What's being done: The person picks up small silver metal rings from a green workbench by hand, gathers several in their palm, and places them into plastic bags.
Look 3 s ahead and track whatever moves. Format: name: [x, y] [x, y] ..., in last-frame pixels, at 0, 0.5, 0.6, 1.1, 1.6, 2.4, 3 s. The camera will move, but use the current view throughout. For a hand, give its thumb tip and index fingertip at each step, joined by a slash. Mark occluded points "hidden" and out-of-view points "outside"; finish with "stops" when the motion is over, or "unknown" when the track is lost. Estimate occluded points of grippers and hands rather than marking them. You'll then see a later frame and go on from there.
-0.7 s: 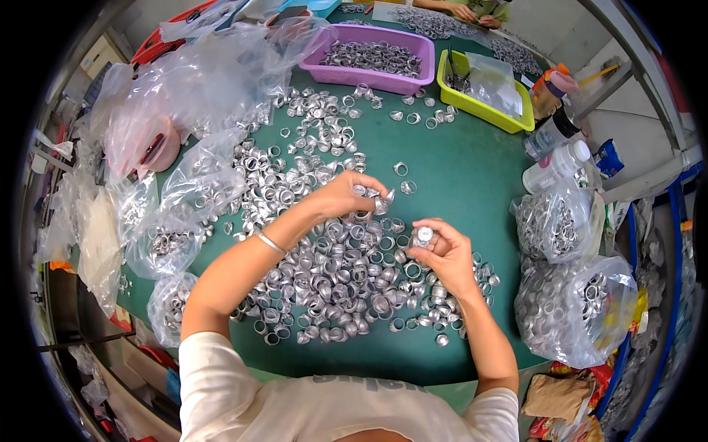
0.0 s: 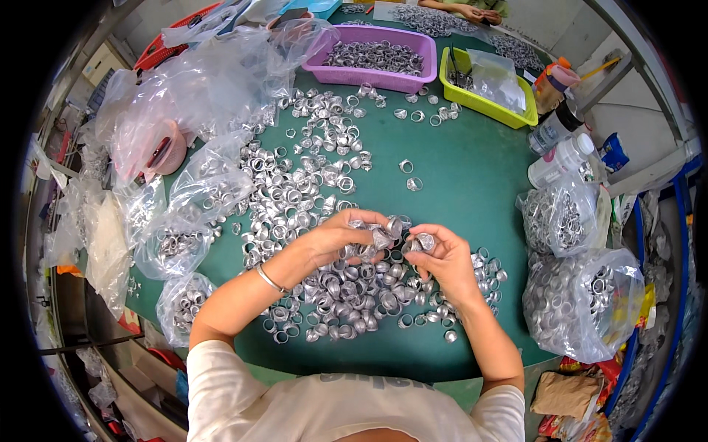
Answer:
handful of silver rings: [373, 239] [366, 246] [367, 248] [365, 255] [365, 251] [330, 281] [394, 304]
small bunch of silver rings: [421, 243] [427, 242] [420, 246] [413, 249] [423, 253] [417, 222] [426, 305]
left hand: [381, 239]/[391, 231] [372, 243]/[387, 240] [370, 244]/[386, 243] [371, 248]/[390, 247] [369, 255]/[375, 248] [325, 247]/[345, 252] [373, 287]/[390, 265]
right hand: [407, 257]/[409, 232] [416, 252]/[409, 229] [407, 255]/[398, 232] [402, 252]/[397, 244] [442, 236]/[418, 249] [412, 224]/[413, 218] [448, 294]/[437, 275]

